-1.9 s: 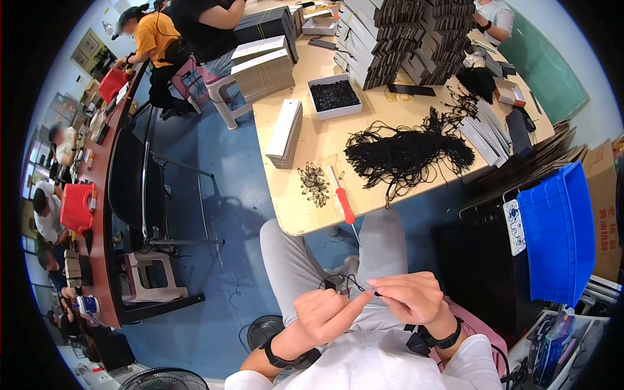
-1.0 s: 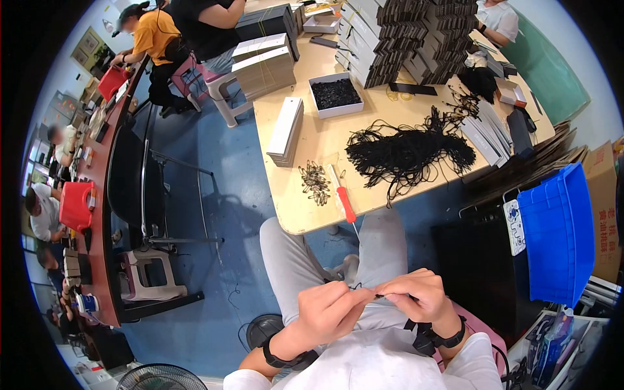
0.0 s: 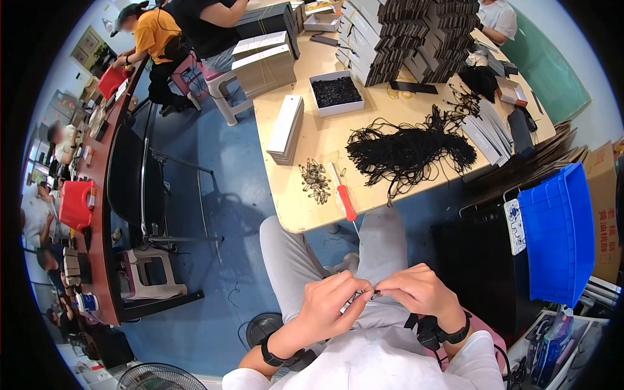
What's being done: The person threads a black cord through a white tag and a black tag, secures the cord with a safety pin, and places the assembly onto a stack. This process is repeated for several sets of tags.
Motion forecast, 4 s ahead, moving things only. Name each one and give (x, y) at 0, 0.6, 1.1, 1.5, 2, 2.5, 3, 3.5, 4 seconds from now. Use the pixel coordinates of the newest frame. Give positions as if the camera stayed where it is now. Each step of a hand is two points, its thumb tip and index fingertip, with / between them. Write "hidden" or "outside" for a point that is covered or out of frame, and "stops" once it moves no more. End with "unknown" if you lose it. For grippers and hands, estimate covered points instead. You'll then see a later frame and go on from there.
black cord with small fastener: (373, 293) (378, 295) (379, 297) (373, 289) (375, 290) (378, 295) (378, 294) (370, 297) (353, 292)
left hand: (367, 292)/(368, 289) (371, 298)/(371, 294) (374, 299)/(373, 295) (360, 296)/(370, 291) (360, 295)/(369, 291) (368, 299)/(371, 295) (365, 301)/(369, 295) (365, 300)/(367, 294) (303, 271)/(311, 274)
right hand: (382, 294)/(379, 286) (386, 293)/(386, 291) (387, 293)/(386, 290) (387, 290)/(387, 284) (384, 294)/(384, 286) (390, 293)/(388, 292) (387, 295)/(388, 290) (379, 301)/(382, 297) (386, 297)/(389, 298)

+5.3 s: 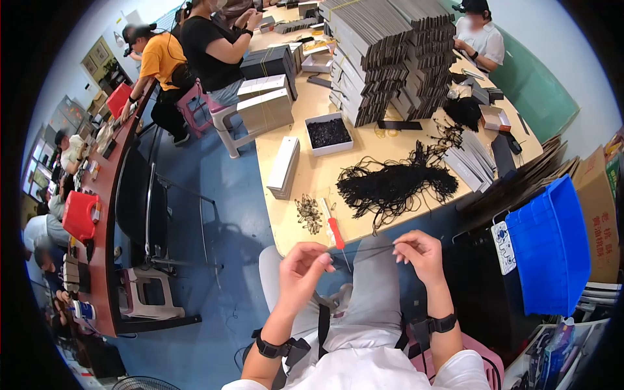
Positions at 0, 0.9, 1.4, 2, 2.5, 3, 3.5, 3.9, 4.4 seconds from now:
thick bunch of white tags: (283, 163) (283, 163) (283, 163) (283, 163) (285, 160) (281, 156) (268, 166) (307, 246) (321, 282)
bunch of black tags: (503, 154) (503, 154) (503, 154) (502, 152) (502, 153) (505, 152) (520, 141) (449, 217) (376, 269)
left hand: (327, 258)/(326, 249) (282, 181)/(265, 167) (289, 174)/(272, 175) (288, 173)/(272, 176) (290, 173)/(272, 175) (283, 172)/(269, 174) (272, 184)/(260, 179) (315, 268)/(301, 256) (327, 298)/(314, 289)
right hand: (397, 245)/(395, 243) (376, 201)/(373, 190) (506, 161)/(519, 158) (503, 155)/(511, 160) (505, 156)/(513, 162) (509, 156)/(518, 155) (515, 149)/(520, 150) (441, 241)/(451, 221) (370, 290)/(382, 274)

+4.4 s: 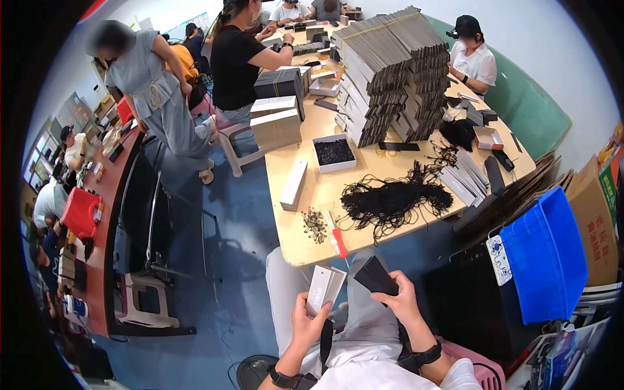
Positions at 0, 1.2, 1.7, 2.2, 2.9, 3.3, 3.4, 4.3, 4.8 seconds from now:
bunch of black tags: (376, 278) (371, 264) (383, 269) (373, 276) (371, 262) (387, 261) (386, 264) (372, 279) (371, 267)
left hand: (330, 304)/(317, 296) (332, 303)/(316, 297) (328, 294)/(317, 287) (321, 298)/(309, 291) (328, 300)/(316, 295) (324, 294)/(312, 290) (322, 290)/(310, 285) (330, 304)/(319, 297) (328, 299)/(318, 293)
right hand: (371, 297)/(382, 282) (366, 270)/(380, 263) (377, 285)/(386, 271) (367, 286)/(378, 278) (363, 270)/(368, 263) (375, 264)/(381, 258) (375, 277)/(381, 266) (365, 285)/(376, 279) (361, 276)/(366, 269)

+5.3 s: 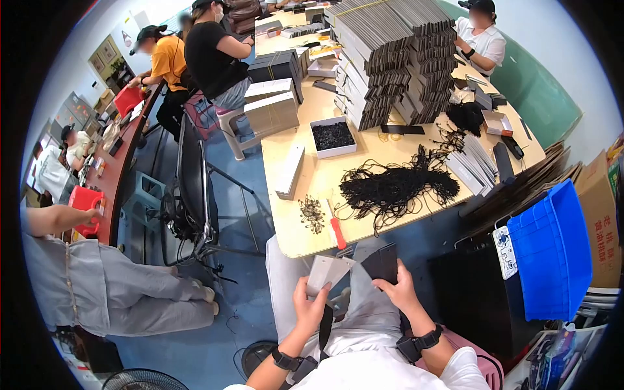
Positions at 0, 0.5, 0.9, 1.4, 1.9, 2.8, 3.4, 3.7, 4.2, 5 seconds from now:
thick bunch of white tags: (325, 274) (303, 272) (325, 281) (321, 276) (323, 285) (308, 277) (329, 281) (333, 283) (314, 273) (334, 274)
bunch of black tags: (381, 264) (372, 266) (370, 259) (372, 272) (370, 270) (369, 261) (394, 258) (377, 274) (370, 268) (378, 267)
left hand: (329, 287)/(319, 282) (311, 281)/(301, 279) (330, 291)/(320, 288) (324, 283)/(314, 282) (325, 293)/(316, 291) (316, 280)/(309, 276) (331, 290)/(325, 291) (333, 292)/(326, 292) (317, 281)/(312, 276) (329, 282)/(325, 278)
right hand: (374, 278)/(383, 261) (367, 276)/(371, 266) (364, 265)/(369, 256) (366, 281)/(375, 271) (362, 274)/(372, 271) (361, 272)/(372, 261) (384, 261)/(387, 257) (374, 283)/(377, 274) (364, 274)/(371, 268) (374, 280)/(376, 269)

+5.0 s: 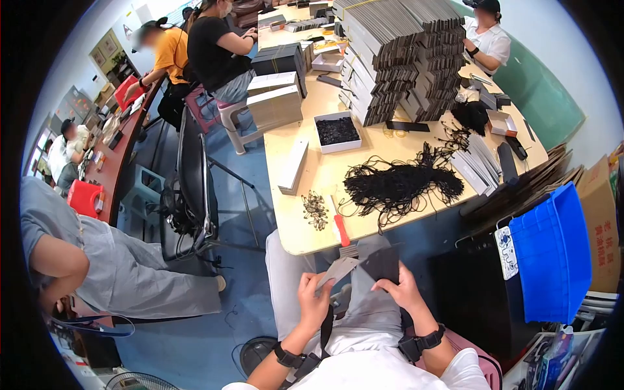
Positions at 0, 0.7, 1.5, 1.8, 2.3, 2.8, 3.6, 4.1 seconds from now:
thick bunch of white tags: (336, 272) (334, 285) (344, 273) (349, 254) stops
bunch of black tags: (381, 265) (371, 269) (376, 276) (368, 266) stops
thin bunch of white tags: (293, 165) (293, 165) (293, 165) (293, 165) (293, 165) (290, 164) (284, 169) (279, 168)
left hand: (331, 280)/(328, 275) (334, 295)/(337, 291) (345, 279)/(341, 276) (321, 268)/(313, 274) (288, 185)/(275, 183) (288, 184)/(275, 188) (269, 182)/(268, 190) (267, 180)/(267, 192)
right hand: (377, 278)/(379, 267) (369, 271)/(371, 266) (372, 284)/(370, 277) (363, 273)/(362, 266) (361, 274)/(360, 269) (360, 273)/(359, 267) (361, 276)/(359, 271) (361, 278)/(362, 275)

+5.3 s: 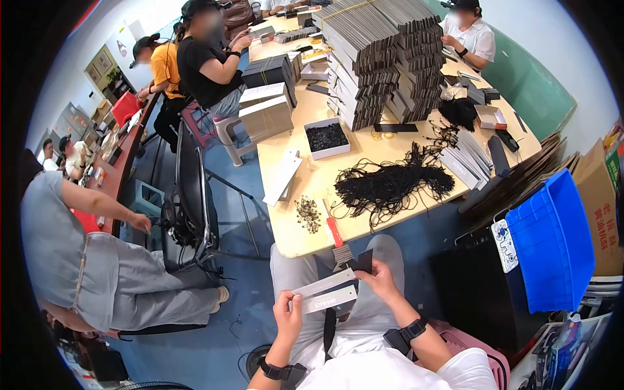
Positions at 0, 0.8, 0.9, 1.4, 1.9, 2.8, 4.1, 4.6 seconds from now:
bunch of black tags: (363, 263) (368, 264) (366, 267) (367, 270) (366, 269) (361, 268) (354, 264) (346, 263)
thin bunch of white tags: (326, 292) (325, 289) (326, 287) (326, 282) (329, 283) (334, 284) (341, 270) (342, 262)
left hand: (296, 294)/(295, 300) (299, 294)/(297, 298) (300, 297)/(298, 301) (302, 286)/(302, 290) (306, 287)/(305, 291) (321, 300)/(317, 298) (339, 277)/(333, 276) (308, 263)/(302, 247)
right hand: (353, 274)/(353, 265) (360, 271)/(359, 268) (358, 273)/(358, 270) (371, 277)/(370, 272) (366, 270)/(369, 264) (367, 269)/(366, 264) (353, 266)/(359, 258) (357, 267)/(351, 262)

